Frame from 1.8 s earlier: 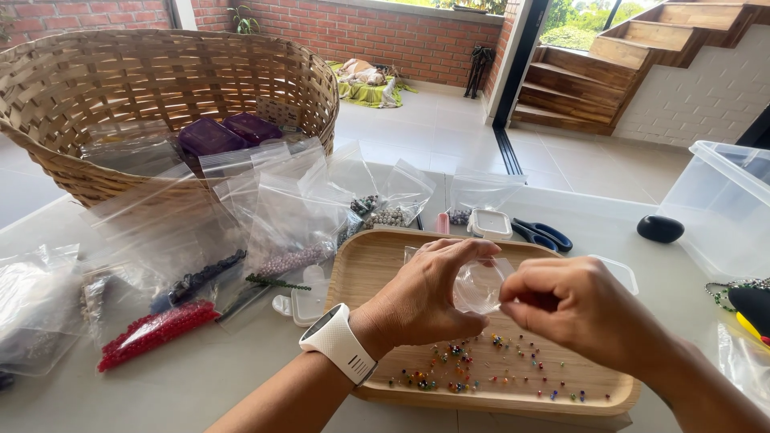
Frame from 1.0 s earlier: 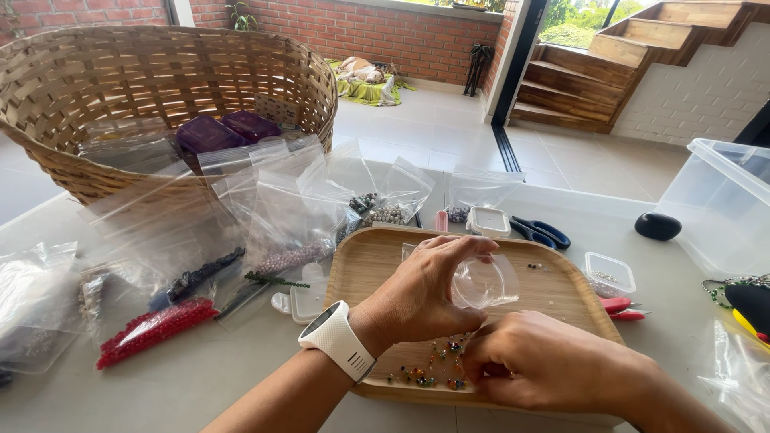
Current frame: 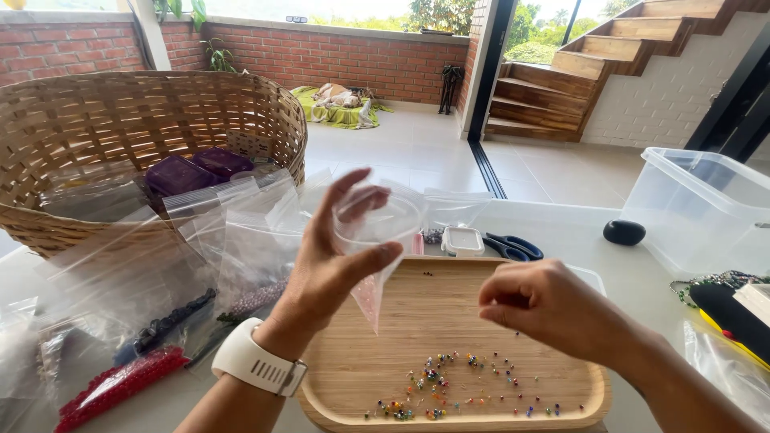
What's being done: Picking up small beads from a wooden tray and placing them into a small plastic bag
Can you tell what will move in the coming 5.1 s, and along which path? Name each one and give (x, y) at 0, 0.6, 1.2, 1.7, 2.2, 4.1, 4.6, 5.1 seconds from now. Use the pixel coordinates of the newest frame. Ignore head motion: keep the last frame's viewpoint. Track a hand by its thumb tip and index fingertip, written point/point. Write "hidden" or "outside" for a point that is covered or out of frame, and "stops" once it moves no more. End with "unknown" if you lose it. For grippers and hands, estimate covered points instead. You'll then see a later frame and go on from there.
clear zip bag with salmon-pink beads: (375, 247) (429, 312) (374, 231) (359, 240) (371, 260) (427, 356) (307, 335) (142, 305)
stack of empty clear zip bags: (728, 373) (728, 373) (728, 373) (728, 373) (728, 373) (728, 373) (728, 373) (716, 385)
left hand: (394, 251)/(370, 172) (416, 255)/(417, 202) (357, 233)/(350, 204) (368, 239)/(343, 184) (365, 220)/(369, 213) (334, 300)/(331, 302) unknown
right hand: (478, 311)/(488, 316) (459, 328)/(450, 329) (498, 365)/(507, 367) (525, 316)/(523, 320) (570, 264)/(567, 264) (537, 338)/(539, 345) outside outside

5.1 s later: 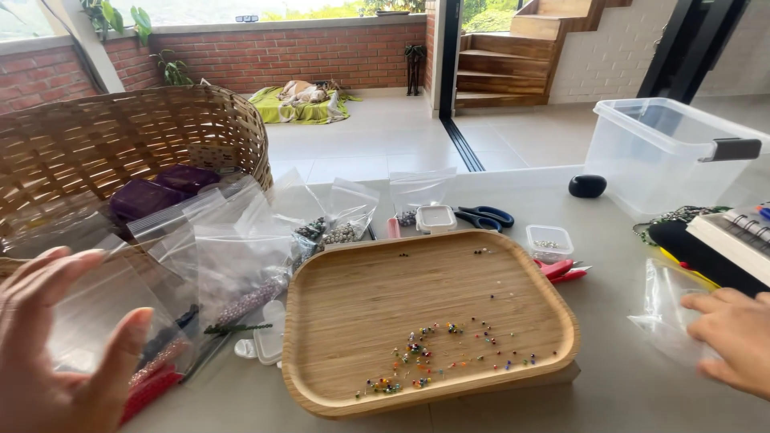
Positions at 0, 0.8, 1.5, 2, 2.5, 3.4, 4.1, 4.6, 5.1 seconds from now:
clear zip bag for multicolored beads: hidden (678, 296) (632, 289) (720, 303) (518, 175) (359, 248) (375, 197) (356, 252) (372, 198)
stack of empty clear zip bags: (676, 313) (756, 308) (679, 326) (686, 342) (610, 279) stops
left hand: (157, 310)/(110, 258) (676, 314)/(703, 302) (623, 325)/(648, 328) (724, 261)/(706, 270) (491, 145)/(497, 150) (394, 195)/(357, 214) (353, 178)/(350, 187) (396, 253)/(405, 144) (390, 271)/(375, 154)
right hand: (702, 363)/(706, 352) (715, 302)/(669, 313) (689, 320)/(664, 330) (707, 355)/(687, 338) (595, 213)/(564, 162) (377, 187)/(376, 169) (400, 220)/(402, 224) (387, 279)/(426, 288) (477, 214)/(467, 205)

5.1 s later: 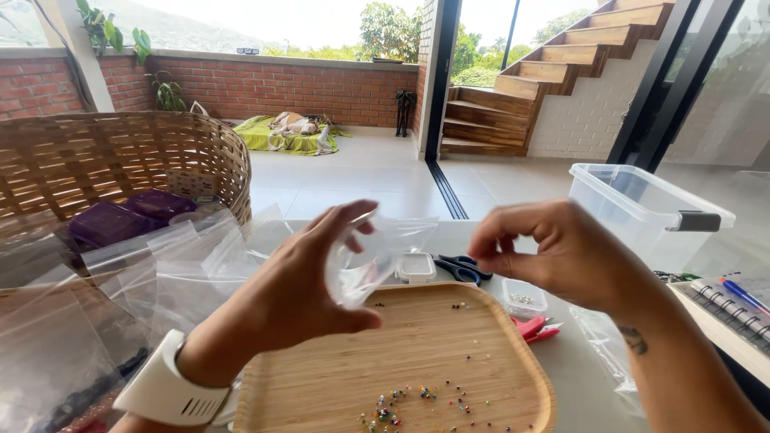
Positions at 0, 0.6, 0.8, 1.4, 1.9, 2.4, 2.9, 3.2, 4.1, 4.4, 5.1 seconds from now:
clear zip bag for multicolored beads: (371, 255) (337, 341) (344, 350) (390, 341) (368, 337) (369, 345) (369, 346) (371, 345) (332, 306) (297, 286) (295, 286)
bunch of small multicolored beads: (411, 409) (411, 409) (411, 409) (411, 409) (411, 409) (411, 409) (411, 409) (411, 409) (387, 420) (379, 423) outside
left hand: (384, 333)/(376, 211) (368, 389)/(348, 287) (371, 402)/(356, 296) (398, 410)/(405, 293) (391, 403)/(375, 290) (386, 413)/(380, 299) (387, 410)/(377, 298) (387, 409)/(378, 298) (370, 341)/(321, 254) (337, 308)/(277, 245) (331, 306)/(274, 245)
right hand: (475, 278)/(465, 268) (490, 339)/(470, 328) (480, 337)/(469, 328) (456, 330)/(436, 306) (483, 335)/(466, 319) (492, 352)/(468, 333) (448, 328)/(435, 316) (475, 353)/(465, 345) (433, 319)/(399, 338) (372, 326)/(344, 361) outside

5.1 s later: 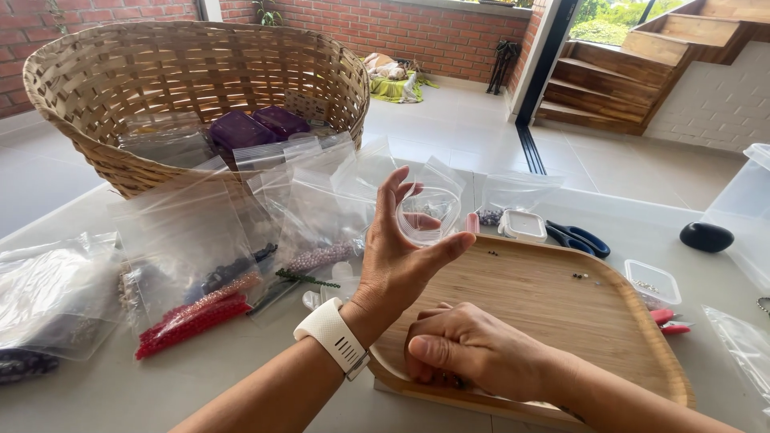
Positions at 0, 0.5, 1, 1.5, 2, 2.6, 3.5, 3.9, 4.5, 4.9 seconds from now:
clear zip bag for multicolored beads: (428, 214) (432, 217) (435, 218) (435, 220) (434, 222) (472, 253) (485, 294) stops
bunch of small multicolored beads: (451, 380) (526, 376) (535, 373) (540, 382) (536, 386) (531, 390) (545, 377) stops
left hand: (469, 239)/(409, 170) (470, 242)/(413, 172) (475, 242)/(417, 173) (473, 244)/(418, 175) (473, 248)/(419, 178) (503, 304)/(463, 194) (501, 356)/(501, 233) (502, 352)/(501, 241) (503, 355)/(504, 242) (498, 359)/(504, 241)
right hand: (409, 344)/(423, 382) (508, 326)/(513, 373) (517, 319)/(512, 371) (623, 405)/(560, 321) (593, 414)/(538, 281) (555, 402)/(513, 376) (498, 291)/(487, 279) (553, 333)/(554, 340) (529, 341)/(532, 352) (537, 310)/(537, 313)

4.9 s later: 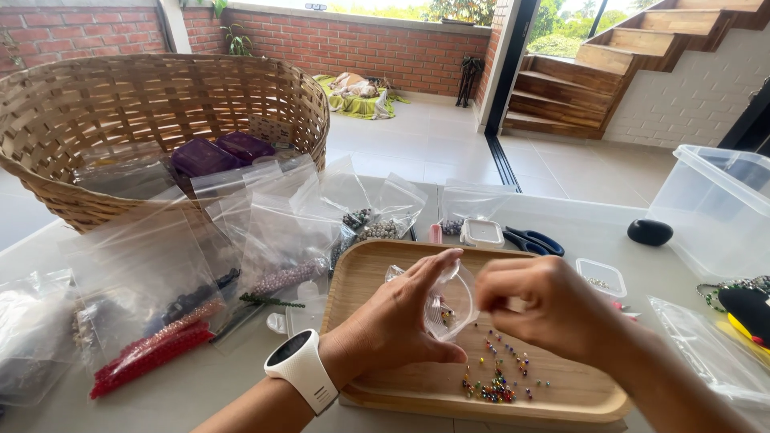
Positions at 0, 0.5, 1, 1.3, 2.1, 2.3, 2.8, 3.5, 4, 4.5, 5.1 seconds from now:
clear zip bag for multicolored beads: (446, 301) (450, 295) (447, 295) (451, 298) (451, 302) (451, 298) (450, 300) (444, 301) (458, 246) (439, 286) (395, 236)
bunch of small multicolored beads: (497, 376) (493, 393) (495, 390) (505, 381) stops
left hand: (459, 366)/(458, 251) (461, 353)/(451, 248) (459, 353)/(453, 251) (459, 360)/(458, 250) (459, 356)/(458, 258) (463, 353)/(459, 257) (462, 355)/(459, 259) (459, 351)/(455, 253) (481, 300)/(468, 180) (447, 339)/(453, 234) (428, 275)/(394, 176)
right hand: (491, 315)/(489, 319) (507, 393)/(458, 409) (487, 391)/(487, 387) (485, 349)/(486, 352) (517, 312)/(495, 306) (546, 376)/(484, 346) (505, 354)/(508, 362) (457, 302)/(446, 292) (479, 290)/(465, 246) (499, 323)/(478, 311) (550, 266)/(537, 261)

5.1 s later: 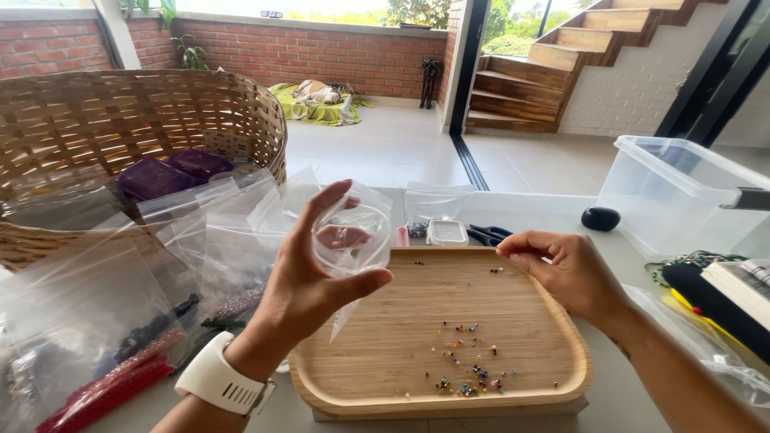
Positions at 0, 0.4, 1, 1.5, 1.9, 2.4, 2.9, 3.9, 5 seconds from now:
clear zip bag for multicolored beads: (351, 244) (348, 235) (345, 232) (325, 222) (410, 286) (414, 294) (415, 298) (402, 275) (390, 270)
bunch of small multicolored beads: (467, 368) (467, 368) (467, 368) (467, 368) (467, 368) (467, 368) (467, 368) (475, 370) (481, 385)
left hand: (386, 280)/(347, 184) (385, 279)/(342, 184) (381, 269)/(335, 182) (361, 251)/(303, 166) (432, 331)/(412, 238) (431, 330)/(413, 244) (421, 338)/(418, 249) (433, 314)/(399, 230) (421, 299)/(387, 222)
right hand: (508, 259)/(495, 255) (473, 288)/(460, 271) (472, 282)/(457, 263) (470, 286)/(451, 268) (426, 278)/(410, 231) (466, 359)/(464, 356) (463, 347)/(460, 354) (454, 289)/(429, 316) (446, 335)/(431, 377)

